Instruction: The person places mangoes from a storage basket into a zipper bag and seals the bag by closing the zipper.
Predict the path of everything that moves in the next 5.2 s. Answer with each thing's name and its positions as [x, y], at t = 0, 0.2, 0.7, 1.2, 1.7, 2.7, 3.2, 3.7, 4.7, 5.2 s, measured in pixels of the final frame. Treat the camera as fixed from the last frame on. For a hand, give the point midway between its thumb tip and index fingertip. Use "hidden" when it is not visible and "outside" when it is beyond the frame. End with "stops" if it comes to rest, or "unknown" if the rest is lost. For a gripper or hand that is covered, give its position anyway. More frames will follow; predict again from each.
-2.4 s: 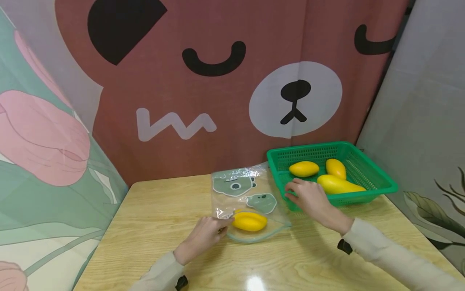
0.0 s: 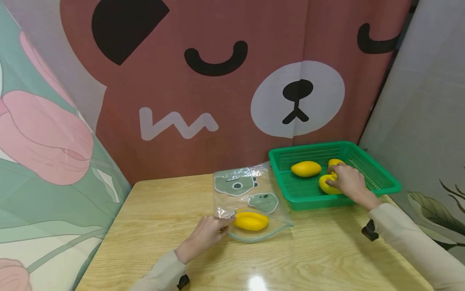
right hand: [329, 178] [331, 178] [335, 179] [337, 180] [341, 182] unknown

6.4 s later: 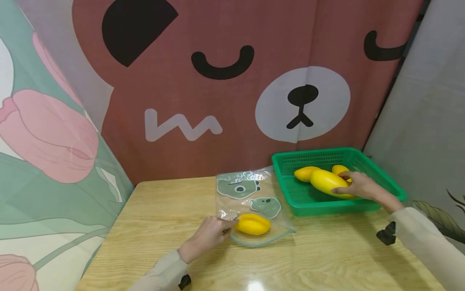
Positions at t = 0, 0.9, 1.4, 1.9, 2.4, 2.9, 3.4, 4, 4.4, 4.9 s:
large yellow mango: [331, 184] [328, 180] [326, 179] [323, 180] [318, 179] [314, 182] [311, 186] [303, 194] [301, 198] [293, 204]
right hand: [338, 183] [335, 179] [333, 178] [330, 179] [327, 180] [323, 183] [319, 188] [312, 195] [309, 198] [301, 204]

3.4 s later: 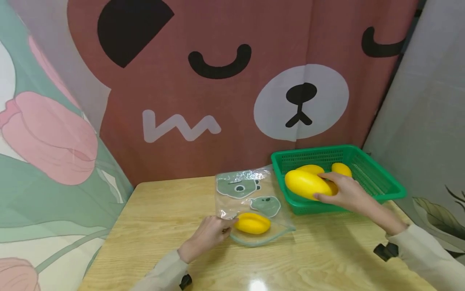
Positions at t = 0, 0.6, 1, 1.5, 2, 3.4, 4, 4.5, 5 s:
large yellow mango: [310, 185] [303, 193] [300, 197] [293, 203] [287, 210] [269, 229] [267, 234] [265, 235] [262, 235]
right hand: [319, 186] [312, 194] [308, 197] [301, 203] [294, 211] [277, 231] [274, 235] [271, 236] [267, 236]

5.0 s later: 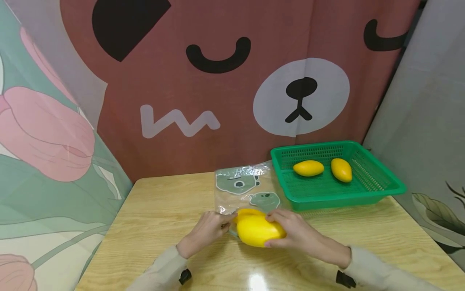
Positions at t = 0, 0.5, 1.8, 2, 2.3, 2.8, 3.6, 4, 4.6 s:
large yellow mango: [262, 231] [260, 231] [254, 226] [254, 226] [253, 226] [252, 229] [252, 227] [251, 223] [251, 222]
small yellow mango: [250, 214] [250, 214] [252, 206] [251, 205] [252, 206] [252, 206] [252, 205] stops
right hand: [267, 233] [264, 233] [257, 229] [256, 229] [256, 231] [262, 235] [257, 233] stops

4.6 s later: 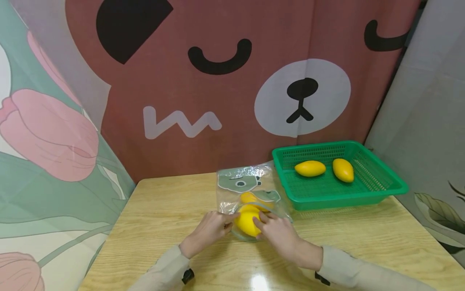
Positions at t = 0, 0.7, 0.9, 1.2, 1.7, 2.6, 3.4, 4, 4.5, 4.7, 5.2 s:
right hand: [257, 230] [262, 221] [261, 221] [260, 221] [261, 218] [266, 222] [266, 228] [271, 226] [271, 222] [272, 219] [276, 216]

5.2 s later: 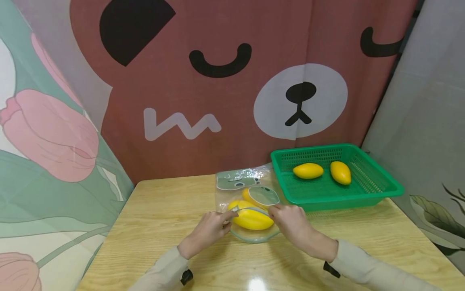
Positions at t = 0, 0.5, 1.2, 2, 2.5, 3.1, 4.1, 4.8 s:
right hand: [275, 217] [279, 213] [287, 200] [301, 185] [307, 182] [312, 179] stops

